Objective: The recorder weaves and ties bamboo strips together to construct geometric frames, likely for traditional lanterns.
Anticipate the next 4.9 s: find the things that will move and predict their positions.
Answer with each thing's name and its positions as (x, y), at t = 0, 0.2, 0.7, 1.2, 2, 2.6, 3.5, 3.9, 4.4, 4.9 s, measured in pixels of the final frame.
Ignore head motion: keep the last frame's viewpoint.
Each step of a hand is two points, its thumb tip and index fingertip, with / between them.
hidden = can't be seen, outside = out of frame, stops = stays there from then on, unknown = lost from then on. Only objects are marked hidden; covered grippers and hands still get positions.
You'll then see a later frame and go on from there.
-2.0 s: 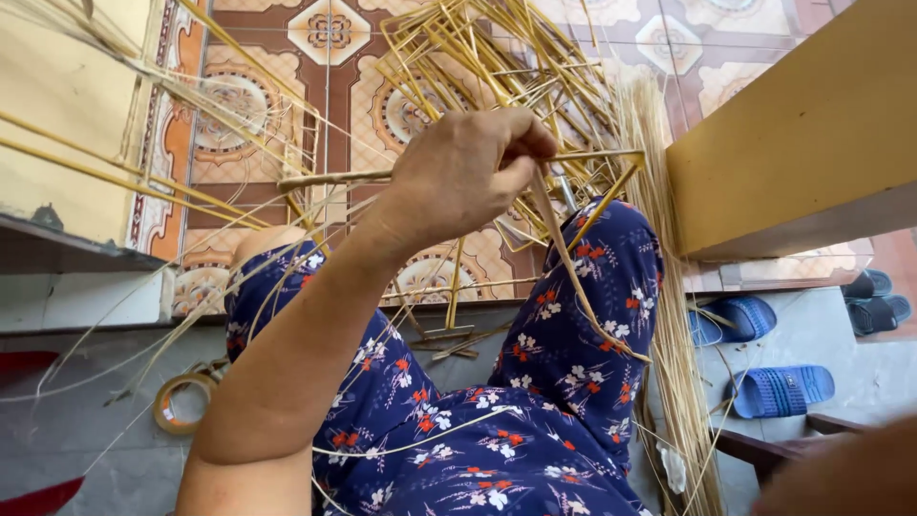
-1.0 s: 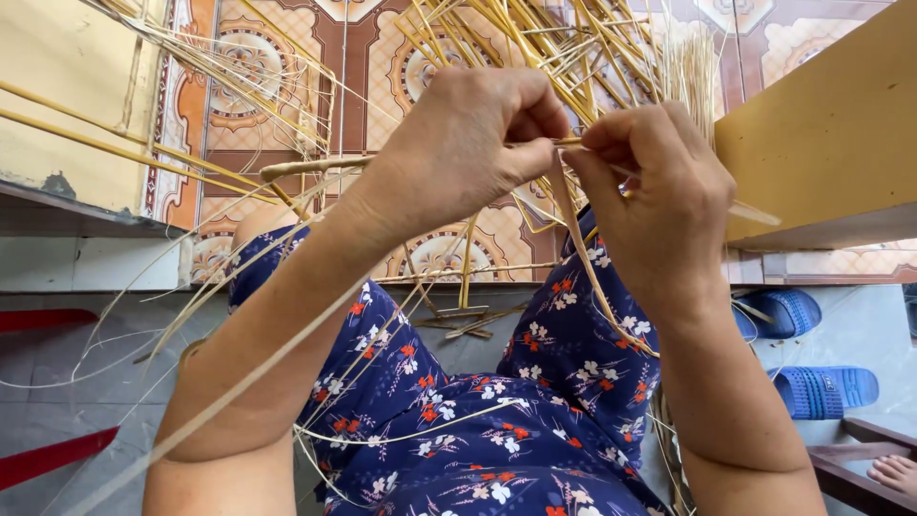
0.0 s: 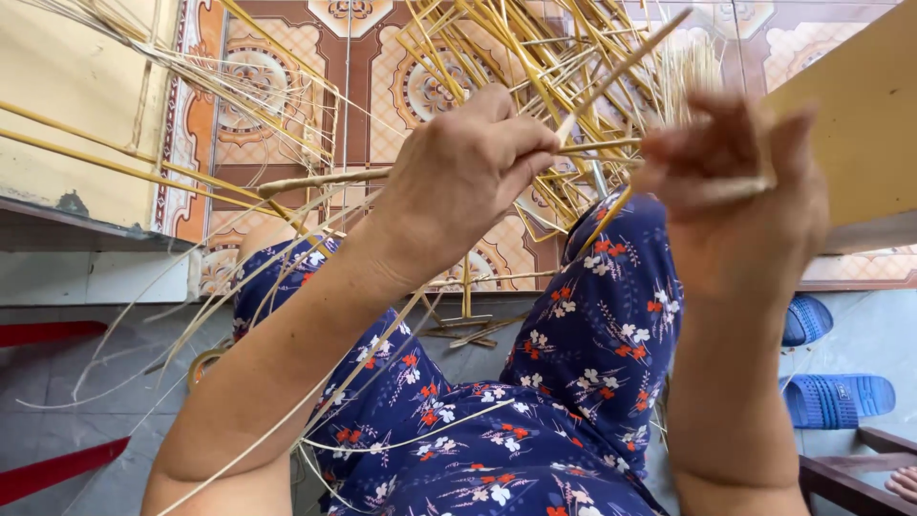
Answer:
flat tan wrapping strip: (623, 69) (562, 191) (599, 90) (569, 183) (582, 173) (593, 212) (742, 315) (681, 298) (625, 282) (645, 299)
long thin pale bamboo strand: (358, 351) (346, 344) (354, 341) (335, 331) (343, 311) (339, 328) (334, 348) (352, 355) (351, 360) (339, 359)
left hand: (551, 160)/(548, 146) (558, 155)/(539, 159) (573, 137)/(556, 148) (566, 134)/(556, 147) (598, 127)/(572, 148) (592, 179)/(572, 173) (583, 169)/(578, 126) (584, 169)/(580, 160) (589, 165)/(579, 147) (596, 171)/(588, 154)
right hand: (765, 113)/(672, 102) (586, 211)/(584, 176) (720, 87)/(648, 75) (567, 186)/(556, 172) (664, 174)/(689, 172) (613, 211)/(617, 182) (745, 214)/(698, 222) (804, 150)/(721, 158) (635, 212)/(612, 203) (662, 236)/(648, 239)

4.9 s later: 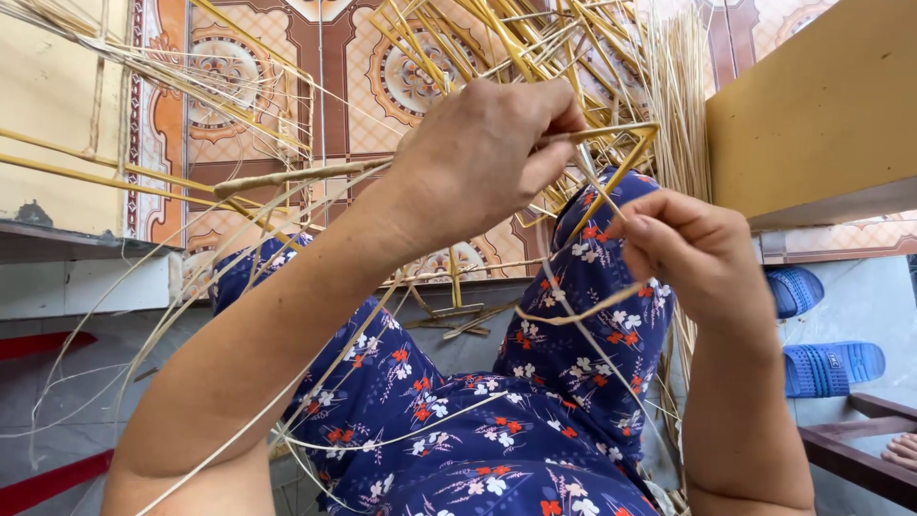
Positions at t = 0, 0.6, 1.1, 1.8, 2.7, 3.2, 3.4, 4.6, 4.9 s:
flat tan wrapping strip: (630, 280) (570, 180) (659, 165) (580, 198) (608, 255) (642, 245) (642, 242) (622, 250) (616, 257)
long thin pale bamboo strand: (315, 361) (327, 364) (314, 390) (315, 386) (201, 280) (235, 269) (237, 265) (167, 288) (161, 301)
long thin pale bamboo strand: hidden hidden hidden hidden hidden hidden hidden (605, 174) (660, 213)
left hand: (571, 149)/(562, 132) (554, 154)/(552, 145) (553, 145)/(594, 115) (541, 171)/(562, 128) (593, 132)/(589, 107) (598, 119)/(575, 132) (597, 119)/(575, 125) (602, 103)/(539, 167) (584, 98)/(536, 167)
right hand: (645, 213)/(631, 217) (628, 166)/(610, 158) (684, 59)/(639, 69) (589, 175)/(581, 168) (628, 200)/(609, 210) (710, 200)/(714, 196) (707, 205)/(716, 202) (651, 210)/(643, 195) (718, 250)/(724, 239)

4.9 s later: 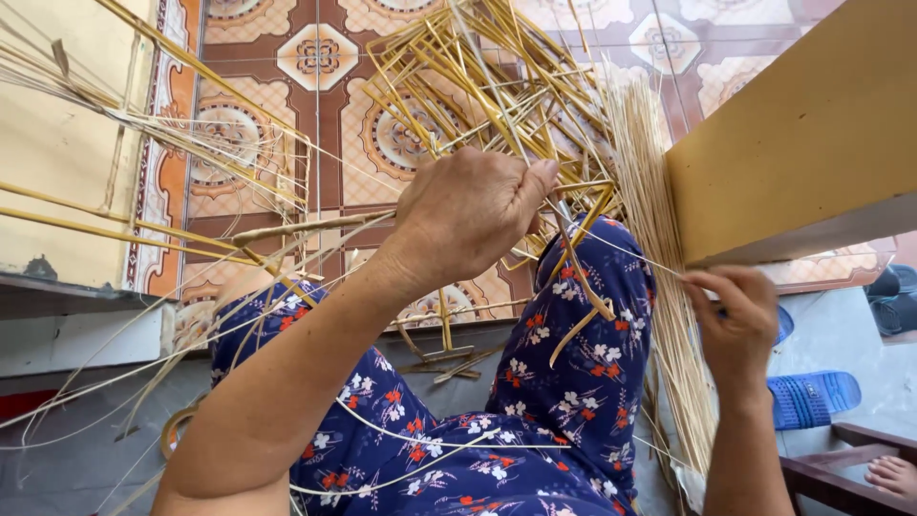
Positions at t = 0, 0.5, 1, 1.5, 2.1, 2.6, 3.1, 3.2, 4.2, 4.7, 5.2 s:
partly wrapped yellow rectangular frame: (424, 209) (417, 205) (414, 207) (412, 209) (414, 206) (422, 208) (415, 203) (415, 205) stops
flat tan wrapping strip: (593, 297) (586, 304) (563, 314) (563, 311) (567, 307) (578, 309) (570, 305) (572, 312) (595, 305) (597, 301) (597, 319)
long thin pale bamboo strand: (179, 354) (141, 364) (130, 370) (144, 370) (167, 354) (169, 356) (142, 369) (149, 363) (160, 365) (166, 360) hidden
long thin pale bamboo strand: (630, 254) (544, 194) (541, 211) (585, 229) (574, 387) (620, 388) (540, 109) (552, 107) outside (643, 273) (810, 429)
left hand: (555, 163)/(518, 219) (544, 158)/(515, 214) (537, 159)/(520, 209) (537, 164)/(516, 217) (536, 165)/(524, 204) (545, 167)/(532, 204) (537, 167)/(532, 198) (538, 164)/(526, 203) (535, 145)/(534, 203) (536, 147)/(532, 195) (518, 183)/(533, 197)
right hand: (687, 284)/(692, 274) (831, 352)/(835, 346) (557, 261)/(555, 224) (636, 211)/(642, 149) (897, 175)/(882, 172) outside (589, 146)/(589, 119) (563, 118)/(557, 88) (626, 382)/(618, 380) (775, 361)/(765, 362) (911, 283)/(890, 276)

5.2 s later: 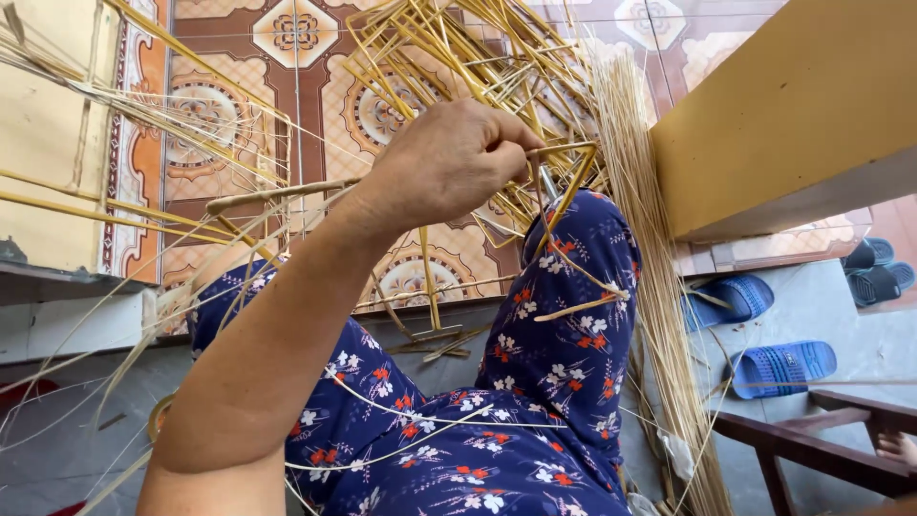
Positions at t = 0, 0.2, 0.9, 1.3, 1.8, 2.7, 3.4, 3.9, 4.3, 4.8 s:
flat tan wrapping strip: (595, 281) (597, 281) (592, 261) (623, 191) (605, 132) (616, 113) (625, 244) (655, 170) (599, 172) (588, 200)
long thin pale bamboo strand: (802, 383) (546, 202) (341, 321) (340, 322) (352, 350) (349, 353) (343, 333) (344, 354) (346, 331) (344, 355)
left hand: (514, 145)/(529, 161) (530, 132)/(524, 169) (529, 155)/(531, 154) (532, 152)/(531, 149) (548, 152)/(543, 127) (559, 165)/(564, 129) (550, 147)/(550, 133) (564, 140)/(554, 134) (554, 144)/(558, 132) (569, 140)/(562, 125)
right hand: (902, 236)/(882, 230) (730, 193)/(704, 188) (584, 171)/(598, 171) (589, 194)/(592, 184) (557, 87)/(561, 76) (591, 74)/(604, 68) (613, 186)/(619, 179) (649, 93)/(648, 88) (617, 178)/(617, 169) (639, 83)/(637, 63)

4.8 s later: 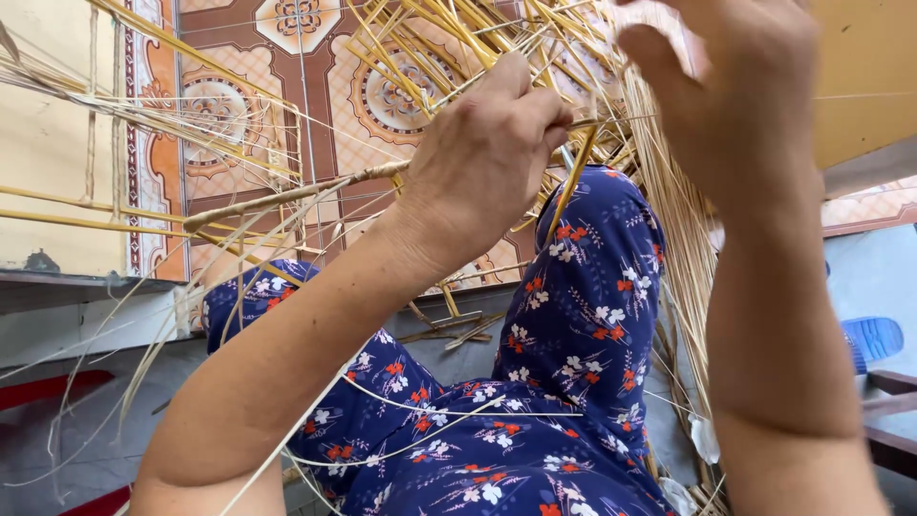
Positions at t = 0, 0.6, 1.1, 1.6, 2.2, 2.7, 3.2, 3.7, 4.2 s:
partly wrapped yellow rectangular frame: (393, 169) (404, 175) (394, 179) (393, 175) (401, 192) (397, 185) (394, 185) (397, 181) (403, 179)
flat tan wrapping strip: (593, 201) (582, 233) (650, 230) (652, 194) (653, 151) (574, 214) (655, 171) (579, 192) hidden
long thin pale bamboo strand: (341, 373) (364, 346) (344, 365) (351, 364) (356, 386) (356, 351) (354, 383) (356, 365) (358, 372)
left hand: (570, 137)/(562, 121) (585, 150)/(569, 144) (568, 161)/(564, 144) (567, 155)/(568, 130) (576, 176)/(590, 134) (576, 167)/(575, 156) (583, 166)/(594, 120) (587, 153)/(568, 157) (599, 165)/(604, 107)
right hand: (646, 69)/(644, 46) (573, 243)/(576, 221) (655, 166)/(662, 165) (629, 113)/(627, 114) (648, 60)/(631, 92) (581, 199)/(591, 184) (654, 64)/(625, 91) (600, 200)/(600, 186) (655, 63)/(645, 84)

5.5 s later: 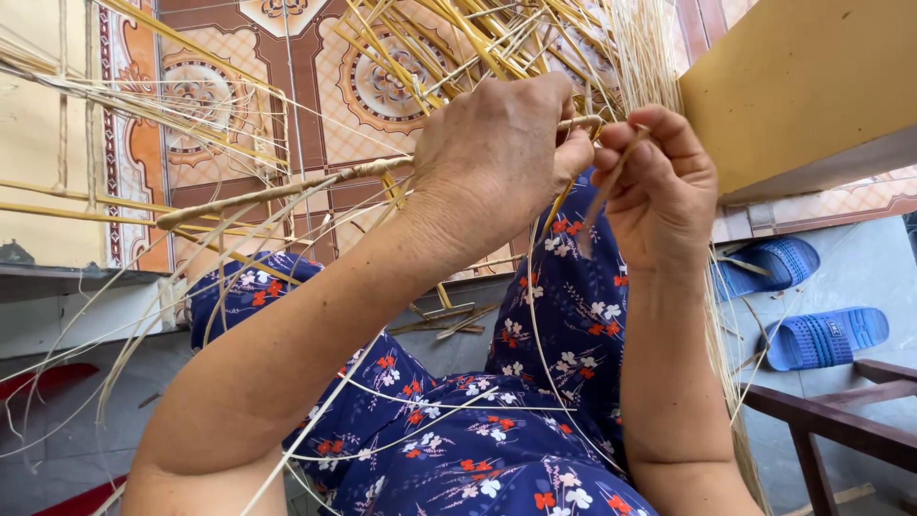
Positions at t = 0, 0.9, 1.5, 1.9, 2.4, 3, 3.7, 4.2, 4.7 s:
flat tan wrapping strip: (619, 165) (587, 108) (605, 108) (586, 136) (604, 125) (651, 66) (691, 95) (702, 83) (658, 87)
long thin pale bamboo strand: (347, 376) (350, 378) (351, 378) (338, 368) (348, 365) (354, 364) (354, 367) (354, 372) (217, 462)
left hand: (580, 130)/(555, 124) (582, 138)/(551, 116) (582, 134)/(569, 115) (577, 132)/(560, 132) (570, 138)/(553, 126) (585, 137)/(575, 118) (577, 139)/(566, 114) (574, 150)/(558, 114) (410, 317)/(393, 262)
right hand: (646, 148)/(645, 123) (611, 100)/(602, 99) (603, 126)/(582, 119) (580, 151)/(598, 139) (633, 123)/(635, 129) (722, 21)/(703, 42) (604, 100)/(618, 96) (611, 84)/(623, 84) (471, 235)/(458, 191)

